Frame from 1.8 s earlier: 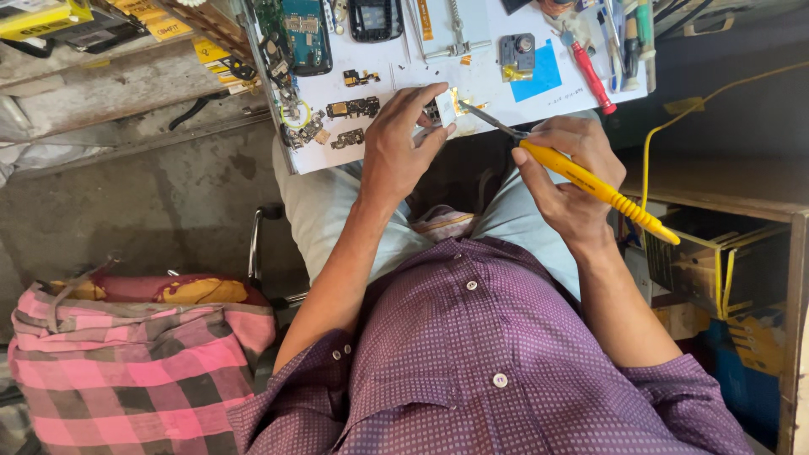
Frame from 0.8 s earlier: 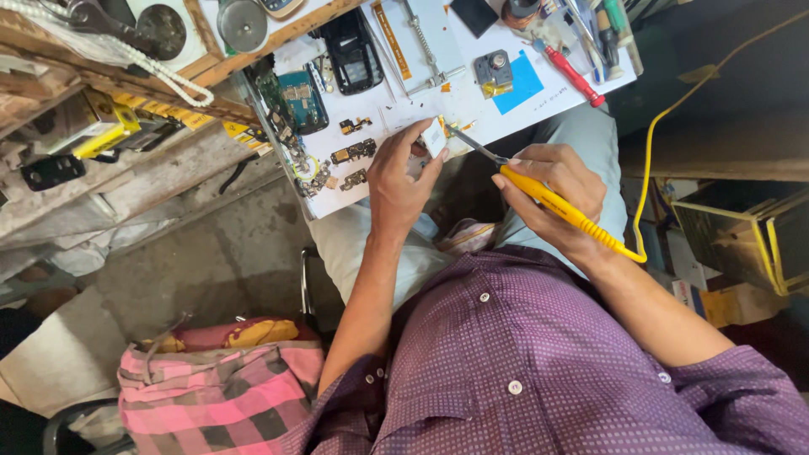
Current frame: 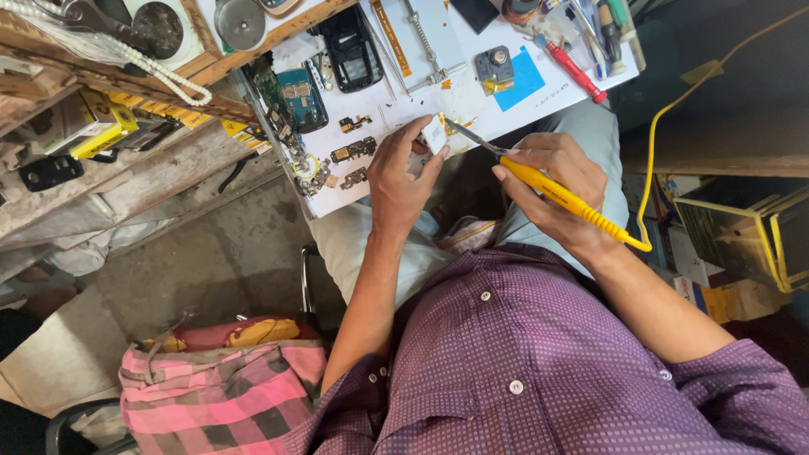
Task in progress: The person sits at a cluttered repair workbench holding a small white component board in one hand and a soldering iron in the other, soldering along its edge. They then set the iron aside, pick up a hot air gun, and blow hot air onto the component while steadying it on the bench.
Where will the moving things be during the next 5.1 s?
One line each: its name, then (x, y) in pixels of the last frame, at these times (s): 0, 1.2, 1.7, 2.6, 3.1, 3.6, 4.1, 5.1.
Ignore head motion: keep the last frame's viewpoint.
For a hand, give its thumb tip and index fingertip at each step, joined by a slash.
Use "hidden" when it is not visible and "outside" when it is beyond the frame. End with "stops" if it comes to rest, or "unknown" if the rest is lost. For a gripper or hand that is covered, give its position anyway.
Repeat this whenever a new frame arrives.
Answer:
yellow soldering iron: (546, 186) (547, 190) (545, 187) (542, 189) (543, 189) (548, 192) (566, 189) (548, 185)
right hand: (498, 168)/(517, 154) (498, 172)/(516, 159) (498, 171)/(515, 158) (494, 173)/(508, 160) (496, 174)/(510, 162) (500, 177)/(513, 165) (515, 167)/(536, 160) (497, 169)/(514, 156)

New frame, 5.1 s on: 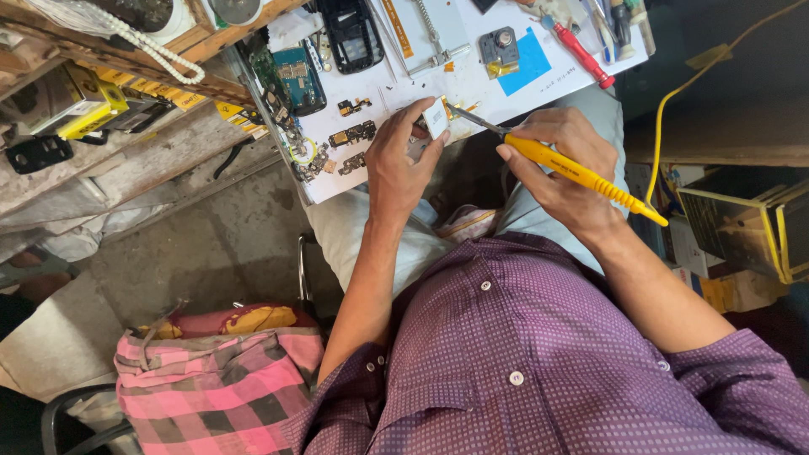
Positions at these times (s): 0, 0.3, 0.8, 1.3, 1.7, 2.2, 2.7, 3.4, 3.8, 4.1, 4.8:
left hand: (443, 136)/(429, 98) (444, 135)/(429, 97) (444, 136)/(430, 98) (444, 136)/(428, 96) (447, 134)/(430, 84) (449, 131)/(440, 91) stops

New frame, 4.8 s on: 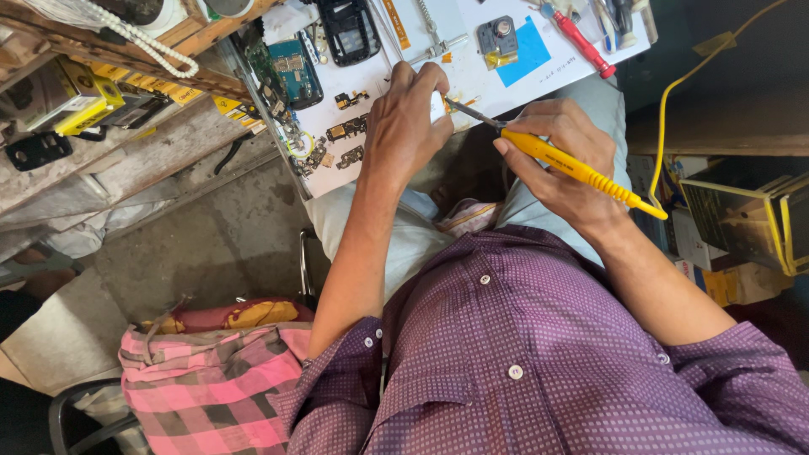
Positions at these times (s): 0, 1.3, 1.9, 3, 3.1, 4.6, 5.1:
small white battery with gold edge: (437, 106) (430, 111) (426, 111) (421, 104) stops
left hand: (445, 121)/(437, 88) (434, 132)/(421, 89) (425, 138)/(410, 87) (426, 130)/(398, 84) (426, 128)/(397, 84) (427, 126)/(417, 105) (427, 127)/(417, 107)

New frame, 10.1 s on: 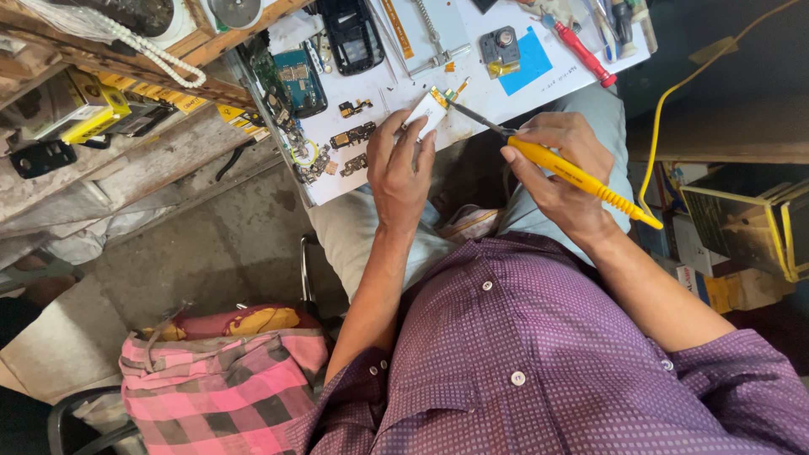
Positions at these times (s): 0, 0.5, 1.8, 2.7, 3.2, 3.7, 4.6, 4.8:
yellow soldering iron: (554, 164) (557, 159) (556, 158) (554, 154) (552, 152) (553, 151) (584, 178) (550, 173)
left hand: (429, 137)/(420, 118) (430, 136)/(420, 117) (429, 135)/(420, 116) (429, 135)/(421, 116) (429, 135)/(419, 116) (429, 136)/(420, 118) (472, 157)/(467, 144) (529, 177)/(532, 162)
right hand: (505, 147)/(524, 137) (507, 143)/(525, 133) (506, 140)/(525, 130) (504, 137)/(522, 126) (501, 136)/(519, 123) (504, 133)/(520, 122) (546, 155)/(572, 148) (529, 162)/(547, 151)

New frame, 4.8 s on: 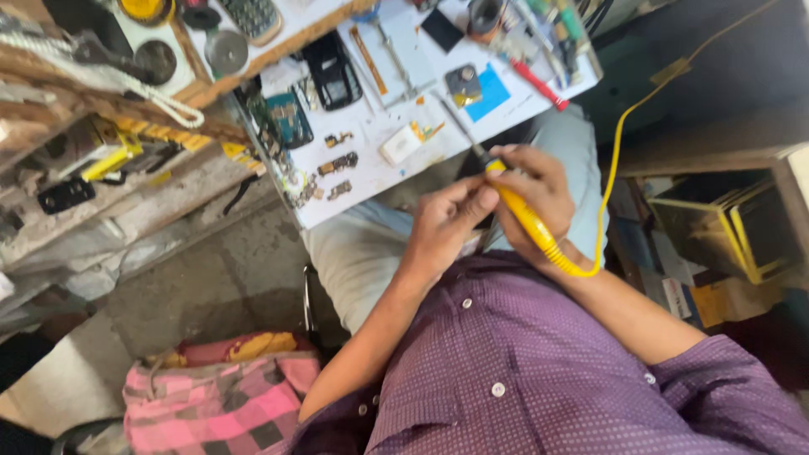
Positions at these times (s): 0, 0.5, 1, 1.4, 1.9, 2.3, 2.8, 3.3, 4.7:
yellow soldering iron: (508, 192) (442, 162) (402, 175) (390, 189) (397, 184) (397, 179) (383, 172) (394, 166) (395, 166)
purple-handled blade tool: hidden hidden hidden hidden (490, 7) (501, 11) (533, 112) (447, 156) (439, 155)
left hand: (490, 196)/(496, 183) (440, 166)/(451, 153) (399, 181)/(410, 161) (388, 194)/(400, 173) (395, 189)/(409, 169) (395, 185)/(408, 166) (377, 174)/(391, 159) (395, 175)/(394, 144) (396, 173)/(394, 143)
right hand: (488, 183)/(498, 172) (467, 229)/(460, 190) (518, 127)/(516, 105) (482, 54)/(483, 28) (474, 55)/(469, 42) (523, 30)/(517, 20) (549, 142)/(548, 134) (469, 184)/(457, 176) (460, 176)/(447, 168)

